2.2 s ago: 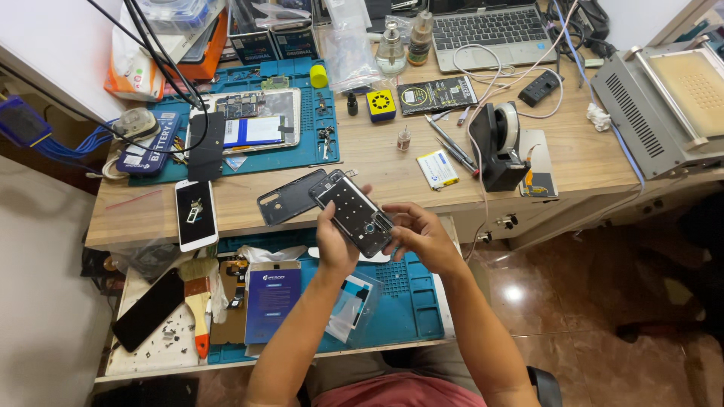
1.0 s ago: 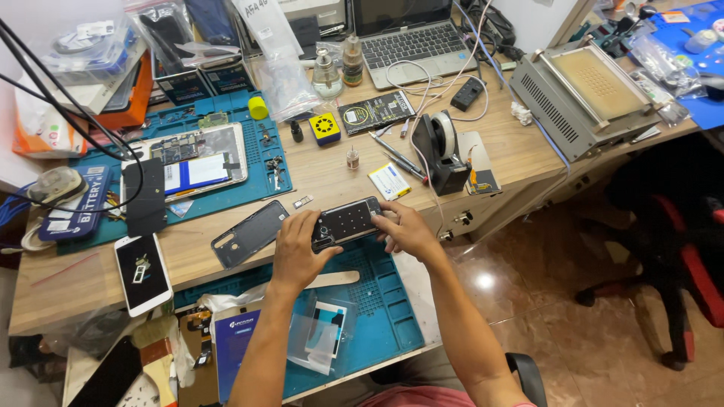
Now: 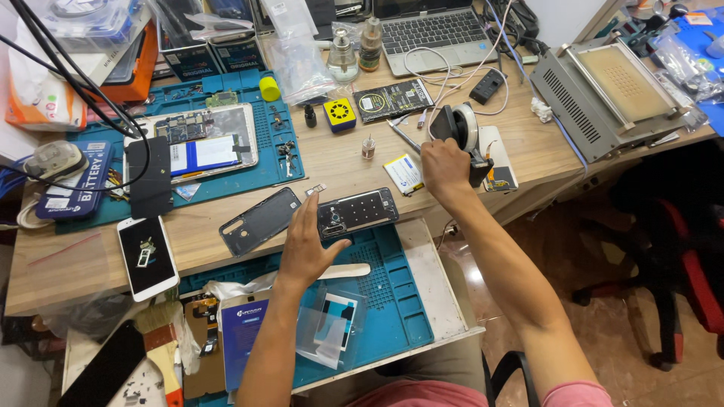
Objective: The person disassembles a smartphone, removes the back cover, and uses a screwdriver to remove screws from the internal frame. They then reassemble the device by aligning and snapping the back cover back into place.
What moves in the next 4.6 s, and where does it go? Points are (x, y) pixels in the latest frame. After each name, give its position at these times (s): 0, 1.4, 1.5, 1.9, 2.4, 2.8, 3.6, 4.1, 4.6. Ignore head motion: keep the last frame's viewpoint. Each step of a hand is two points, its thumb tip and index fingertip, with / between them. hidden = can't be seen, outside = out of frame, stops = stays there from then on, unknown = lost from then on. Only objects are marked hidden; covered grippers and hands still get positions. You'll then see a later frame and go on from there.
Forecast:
black smartphone without back cover: (356, 213) (345, 211) (345, 210) (343, 212) (341, 213) (357, 210) stops
right hand: (429, 160)/(430, 156) (356, 193)/(351, 189) (359, 193)/(353, 186) (356, 195)/(353, 194) (350, 195)/(347, 192) (337, 189)/(322, 181) (328, 188)/(321, 168) (332, 185)/(326, 172) (340, 184)/(327, 174)

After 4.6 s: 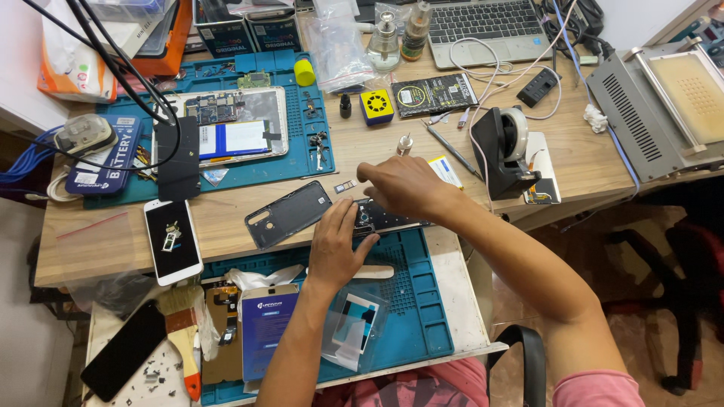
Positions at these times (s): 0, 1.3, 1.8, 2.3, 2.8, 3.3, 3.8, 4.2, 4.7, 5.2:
black smartphone without back cover: (385, 216) (380, 216) (379, 216) (378, 215) (378, 216) (379, 217) (380, 216) (380, 217) (384, 216) (368, 220)
left hand: (379, 234)/(357, 205) (352, 220)/(337, 202) (363, 228)/(353, 214) (363, 228)/(353, 214) (362, 228)/(353, 215) (362, 228)/(352, 214) (362, 228)/(353, 214) (362, 228)/(354, 214) (362, 228)/(352, 214) (360, 230)/(348, 222)
right hand: (376, 188)/(363, 176) (371, 195)/(362, 182) (377, 194)/(380, 192) (378, 195)/(379, 191) (379, 192)/(379, 191) (371, 190)/(364, 181) (373, 191)/(359, 174) (368, 188)/(365, 176) (380, 193)/(364, 180) (362, 202)/(364, 198)

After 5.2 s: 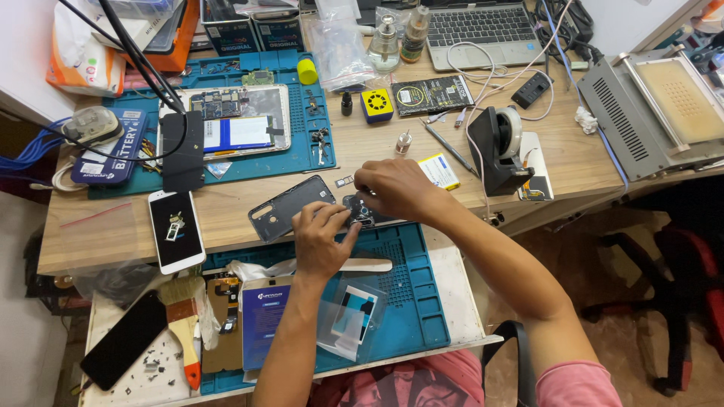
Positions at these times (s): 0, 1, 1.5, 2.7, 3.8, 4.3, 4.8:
right hand: (363, 194)/(365, 190) (337, 188)/(339, 171) (343, 183)/(340, 172) (350, 189)/(334, 172) (358, 190)/(340, 173) (356, 194)/(343, 174) (362, 193)/(361, 187)

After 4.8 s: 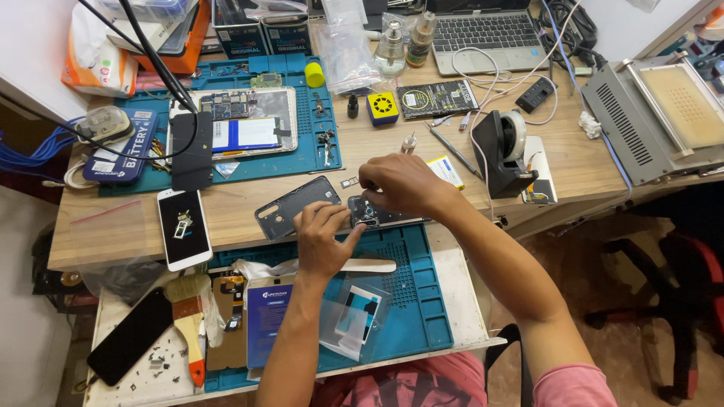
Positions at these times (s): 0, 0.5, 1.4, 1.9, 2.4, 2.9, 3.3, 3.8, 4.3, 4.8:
black smartphone without back cover: (377, 213) (370, 214) (371, 216) (371, 214) (371, 213) (374, 209) (366, 212) (361, 216) stops
right hand: (368, 193)/(367, 187) (367, 200)/(369, 197) (359, 200)/(342, 183) (357, 198)/(345, 177) (355, 195)/(345, 174) (370, 190)/(361, 179) (368, 201)/(368, 198) (359, 211)/(356, 199) (353, 206)/(353, 189) (353, 202)/(351, 189)

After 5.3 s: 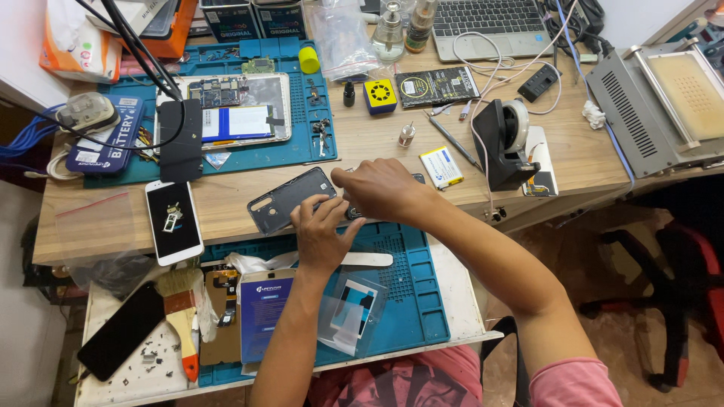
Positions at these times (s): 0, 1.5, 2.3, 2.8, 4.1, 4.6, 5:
black smartphone without back cover: (356, 210) (365, 203) (365, 201) (363, 202) (367, 202) (378, 190) (377, 192)
right hand: (352, 195)/(345, 182) (370, 193)/(368, 188) (374, 195)/(375, 192) (371, 196)/(372, 194) (370, 186)/(363, 183) (366, 211)/(363, 199) (367, 208)/(365, 202)

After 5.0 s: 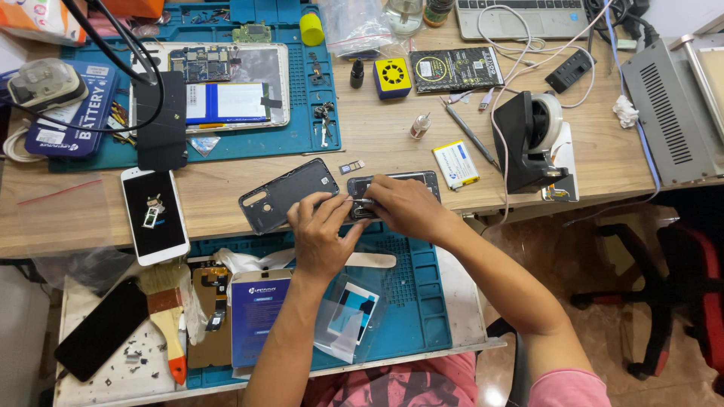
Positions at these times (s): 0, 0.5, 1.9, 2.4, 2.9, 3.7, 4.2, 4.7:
black smartphone without back cover: (385, 191) (382, 195) (391, 195) (376, 203) (375, 199) stops
precision screwdriver with red cap: (366, 202) (377, 192) hidden hidden hidden hidden hidden hidden
left hand: (366, 218)/(351, 200) (366, 218)/(352, 201) (370, 220)/(368, 206) stops
right hand: (373, 208)/(370, 201) (380, 200)/(379, 197) (409, 202)/(405, 198) (384, 194)/(369, 185) (390, 193)/(367, 172) (389, 195)/(373, 170) (398, 195)/(373, 171) (398, 198)/(374, 175)

